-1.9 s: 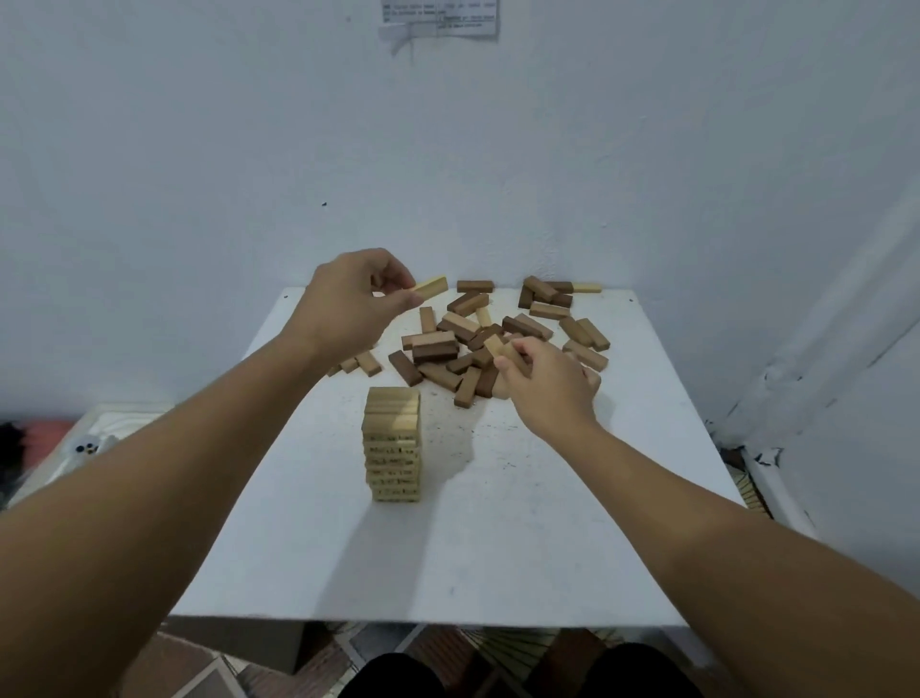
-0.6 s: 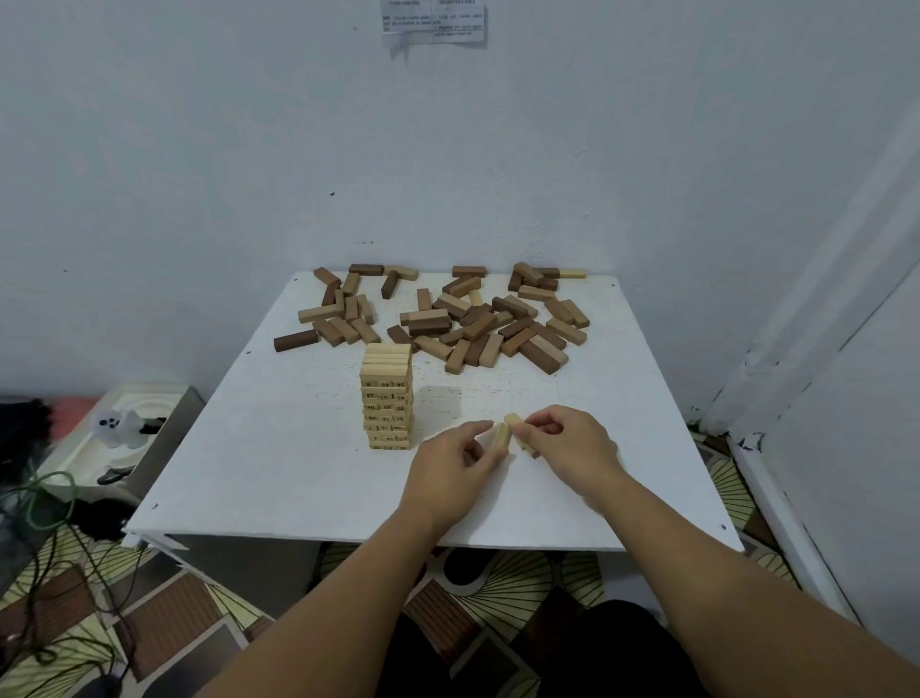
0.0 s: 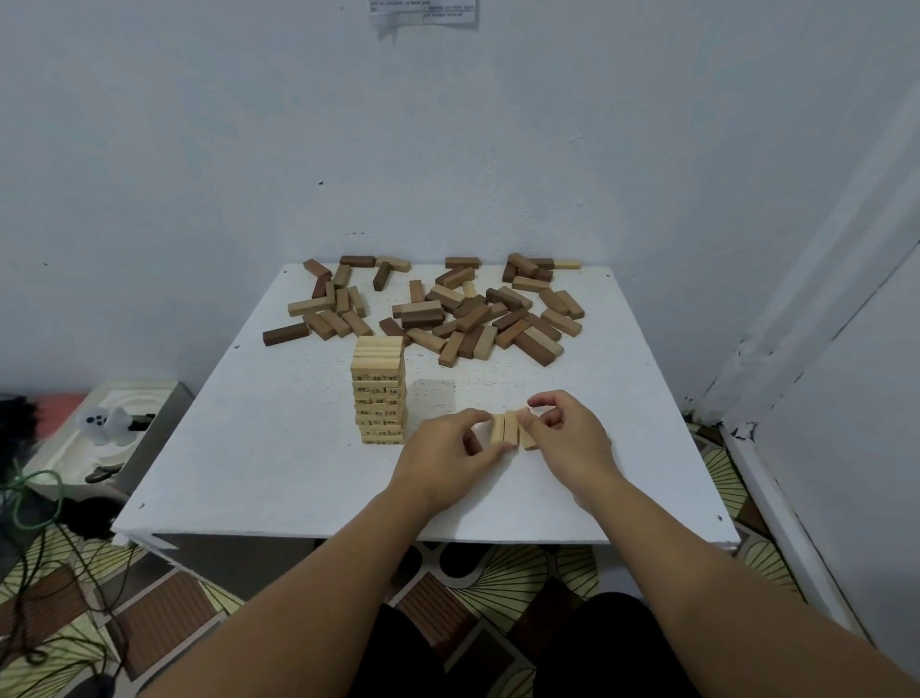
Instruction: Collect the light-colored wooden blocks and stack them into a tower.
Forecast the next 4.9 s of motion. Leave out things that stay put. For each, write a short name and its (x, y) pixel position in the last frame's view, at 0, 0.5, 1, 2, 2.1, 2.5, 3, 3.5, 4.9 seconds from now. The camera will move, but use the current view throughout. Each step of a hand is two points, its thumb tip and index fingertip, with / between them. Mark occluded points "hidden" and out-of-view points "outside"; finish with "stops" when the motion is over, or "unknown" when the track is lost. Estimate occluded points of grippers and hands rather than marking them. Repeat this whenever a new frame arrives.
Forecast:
light wooden block: (497, 429) (496, 428) (494, 427) (496, 428) (496, 429) (495, 430) (506, 415) (479, 332) (359, 341)
light wooden block: (510, 427) (508, 428) (508, 426) (508, 429) (508, 430) (508, 430) (518, 415) (495, 332) (374, 340)
light wooden block: (526, 432) (522, 426) (521, 425) (522, 428) (522, 429) (521, 430) (533, 415) (512, 332) (390, 339)
left hand: (510, 438)/(492, 412) (503, 441)/(495, 422) (505, 440)/(491, 409) (510, 443)/(505, 406) (509, 443)/(505, 406) (509, 444)/(506, 405) (511, 428)/(517, 391) (487, 349)/(492, 299) (370, 359)/(381, 316)
right hand: (522, 408)/(528, 405) (525, 428)/(524, 407) (511, 434)/(523, 401) (514, 446)/(516, 406) (514, 445)/(516, 406) (514, 445)/(515, 405) (525, 437)/(521, 391) (501, 364)/(498, 313) (379, 363)/(381, 323)

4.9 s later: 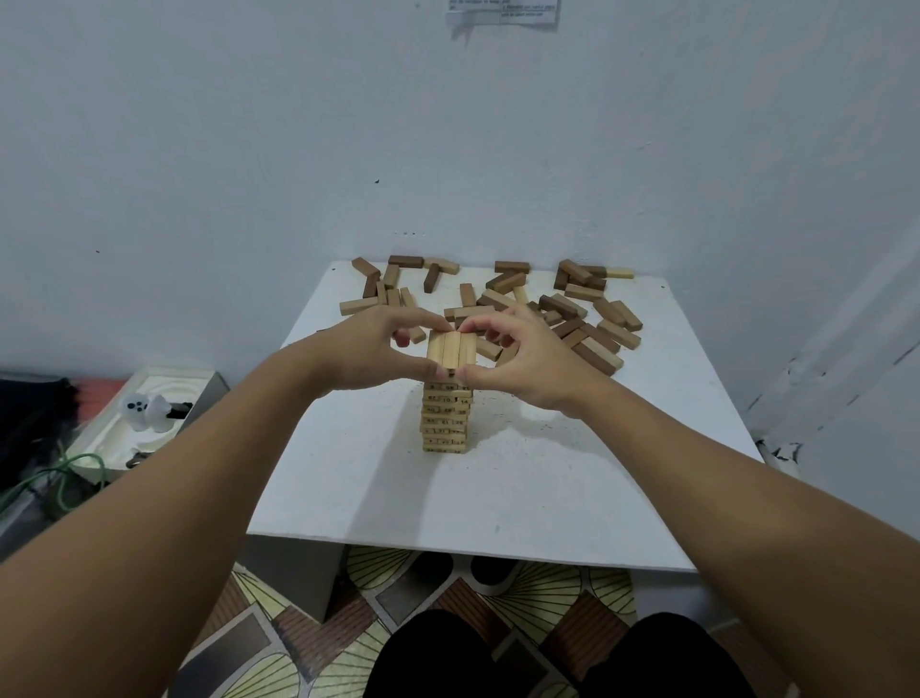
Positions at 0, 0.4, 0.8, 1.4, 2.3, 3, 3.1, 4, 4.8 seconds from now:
left hand: (447, 369)/(454, 324) (448, 373)/(454, 331) (442, 389)/(451, 332) (442, 385)/(450, 339) (443, 386)/(449, 345) (452, 376)/(444, 311) (460, 340)/(454, 288) (583, 293)/(577, 280) (533, 296)/(526, 285)
right hand: (456, 374)/(456, 332) (453, 376)/(456, 336) (456, 382)/(458, 332) (455, 382)/(460, 335) (455, 381)/(459, 336) (485, 349)/(478, 333) (515, 341)/(502, 334) (643, 304)/(631, 295) (628, 287)/(627, 281)

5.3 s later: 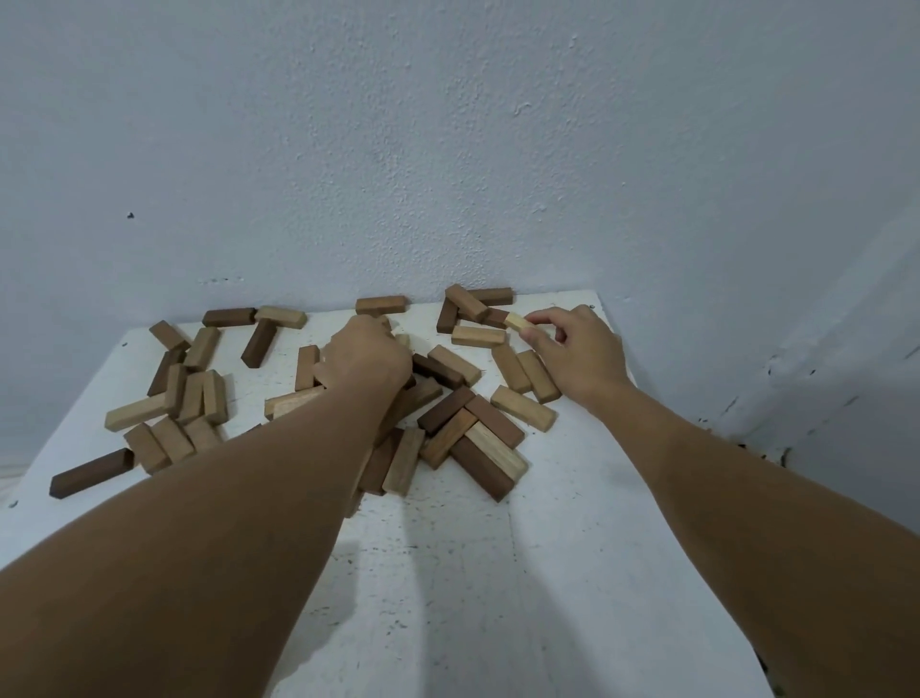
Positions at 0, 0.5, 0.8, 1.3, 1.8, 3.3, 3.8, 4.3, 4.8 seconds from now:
light wooden block: (520, 324) (499, 330) (409, 388) (354, 398) (304, 409) (301, 409) (256, 456) (318, 403) (301, 444)
light wooden block: (401, 343) (373, 308) (259, 360) (207, 420) (197, 422) hidden hidden hidden hidden
left hand: (400, 343)/(390, 343) (377, 313)/(366, 310) (256, 365)/(259, 355) (192, 436)/(200, 416) (172, 443)/(175, 427) (203, 424)/(207, 418) (207, 459)/(217, 422) (201, 459)/(213, 424) (182, 461)/(184, 445)
right hand: (525, 323)/(525, 317) (500, 334)/(501, 328) (412, 389)/(413, 380) (354, 398)/(356, 385) (300, 412)/(297, 395) (303, 418)/(298, 403) (256, 463)/(243, 450) (318, 405)/(317, 392) (281, 455)/(295, 426)

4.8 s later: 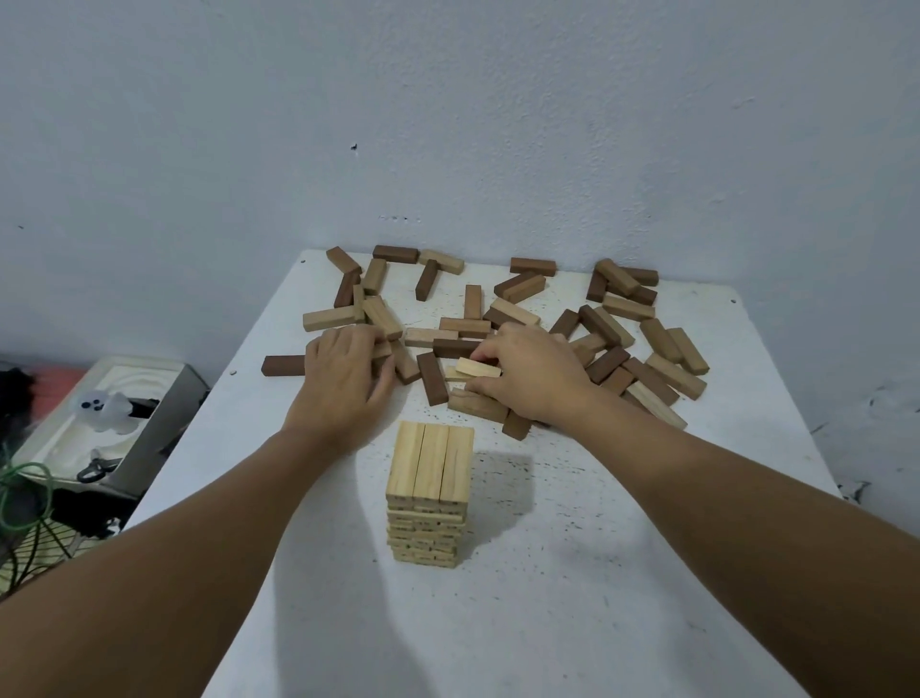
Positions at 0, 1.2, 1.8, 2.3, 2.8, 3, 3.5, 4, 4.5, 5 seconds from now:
light wooden block: (479, 368) (649, 530) (646, 565) (654, 574) (649, 580) (646, 577) (643, 575) (626, 581) (615, 602) (620, 607)
light wooden block: hidden hidden (603, 601) (611, 589) (603, 573) (605, 574) (607, 582) (599, 558) (608, 564) (613, 567)
light wooden block: (454, 371) (640, 546) (645, 599) (650, 601) (641, 595) (640, 596) (638, 602) (627, 590) (623, 603) (628, 606)
left hand: (386, 361)/(383, 350) (647, 516)/(630, 484) (614, 618)/(580, 546) (649, 635)/(601, 534) (650, 617)/(606, 523) (649, 615)/(612, 536) (658, 657)/(588, 526) (631, 609)/(597, 515) (611, 625)/(579, 542) (606, 632)/(578, 580)
right hand: (464, 374)/(468, 353) (633, 531)/(642, 527) (660, 563)/(650, 540) (667, 578)/(657, 551) (665, 580)/(649, 551) (660, 582)/(651, 553) (673, 565)/(661, 523) (666, 576)/(661, 575) (642, 607)/(638, 532) (636, 619)/(657, 583)

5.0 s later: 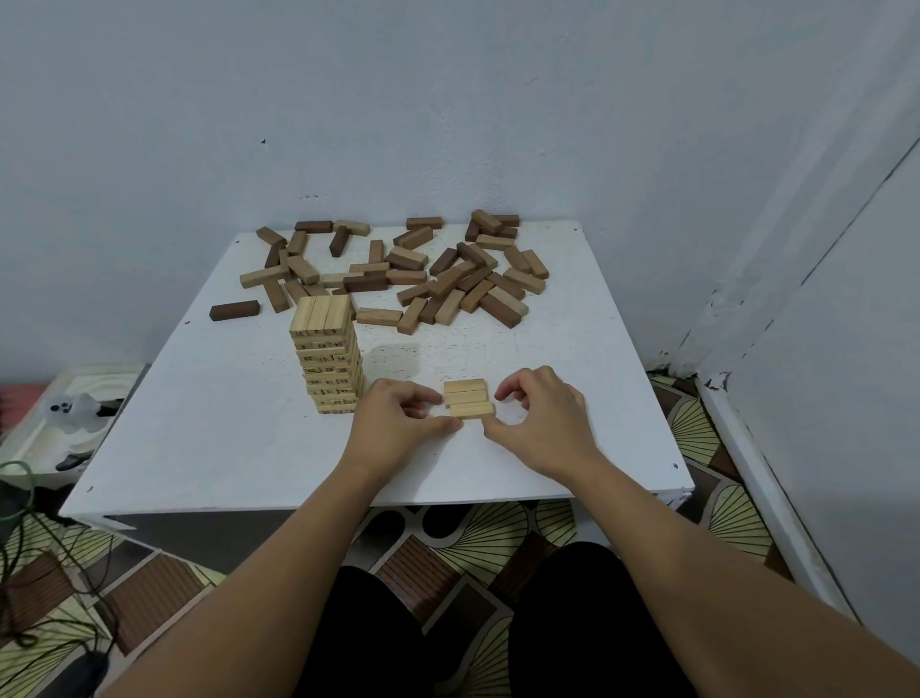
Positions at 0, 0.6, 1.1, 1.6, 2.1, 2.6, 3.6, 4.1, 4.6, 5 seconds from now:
light wooden block: (471, 410) (467, 410) (467, 408) (468, 408) (467, 408) (467, 408) (466, 407) (465, 407) (468, 406) (465, 344)
light wooden block: (464, 386) (465, 385) (466, 385) (465, 385) (466, 384) (466, 384) (465, 384) (465, 383) (468, 381) (465, 315)
light wooden block: (467, 397) (467, 397) (466, 397) (467, 397) (467, 395) (465, 395) (466, 396) (465, 394) (468, 393) (465, 330)
left hand: (459, 421)/(443, 398) (460, 421)/(445, 401) (460, 423)/(444, 405) (460, 420)/(433, 386) (461, 421)/(441, 380) (461, 422)/(443, 388) (460, 427)/(437, 409) (462, 420)/(448, 368) (466, 413)/(462, 374) (460, 352)/(455, 303)
right hand: (483, 416)/(498, 395) (480, 415)/(491, 402) (480, 415)/(495, 398) (478, 413)/(495, 388) (477, 414)/(495, 384) (475, 412)/(487, 389) (478, 414)/(489, 405) (478, 410)/(484, 362) (478, 410)/(478, 369) (483, 357)/(477, 314)

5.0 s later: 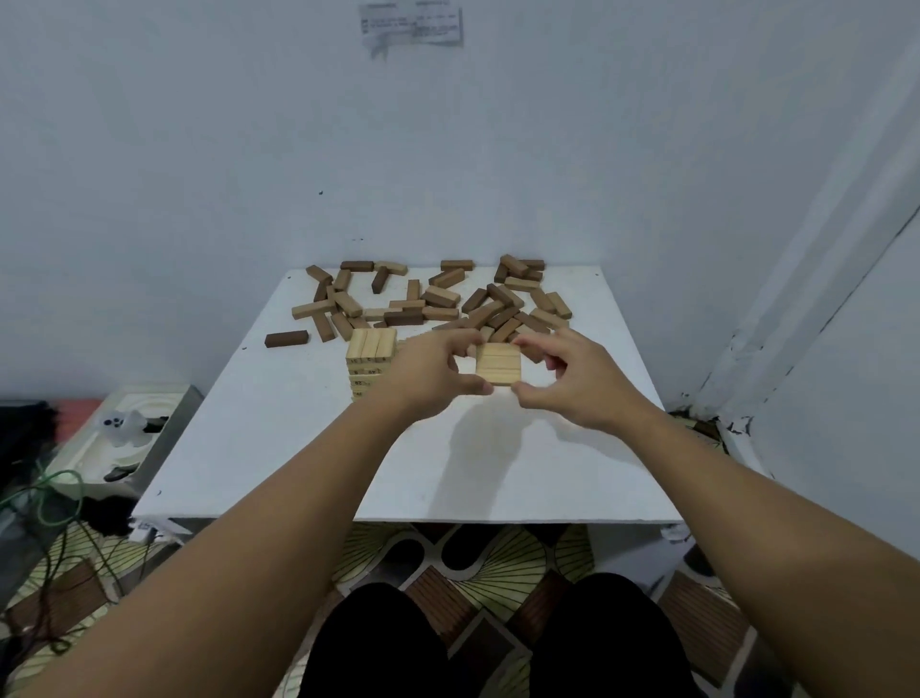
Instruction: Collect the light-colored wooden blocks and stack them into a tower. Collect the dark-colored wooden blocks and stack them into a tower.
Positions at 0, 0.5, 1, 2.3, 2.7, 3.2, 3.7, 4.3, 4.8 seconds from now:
light wooden block: (499, 376) (388, 342) (368, 343) stops
light wooden block: (499, 350) (394, 317) (378, 323) (378, 327) (378, 327) (376, 327) (372, 328) stops
light wooden block: (499, 363) (386, 328) (367, 331) (366, 334) (367, 335) (365, 333) (374, 335) stops
dark brown wooden block: hidden hidden hidden hidden hidden hidden hidden (527, 344) (521, 366)
left hand: (494, 383)/(489, 339) (379, 351)/(378, 310) (357, 352)/(361, 310) (352, 362)/(361, 320) (354, 363)/(360, 321) (351, 362)/(358, 317) (396, 303)/(390, 288) (499, 361)/(495, 336) (491, 369)/(487, 360)
right hand: (514, 388)/(509, 349) (402, 351)/(398, 307) (373, 352)/(378, 315) (376, 353)/(383, 321) (378, 355)/(383, 321) (376, 351)/(386, 315) (483, 347)/(476, 343) (539, 374)/(534, 347) (528, 377)/(527, 361)

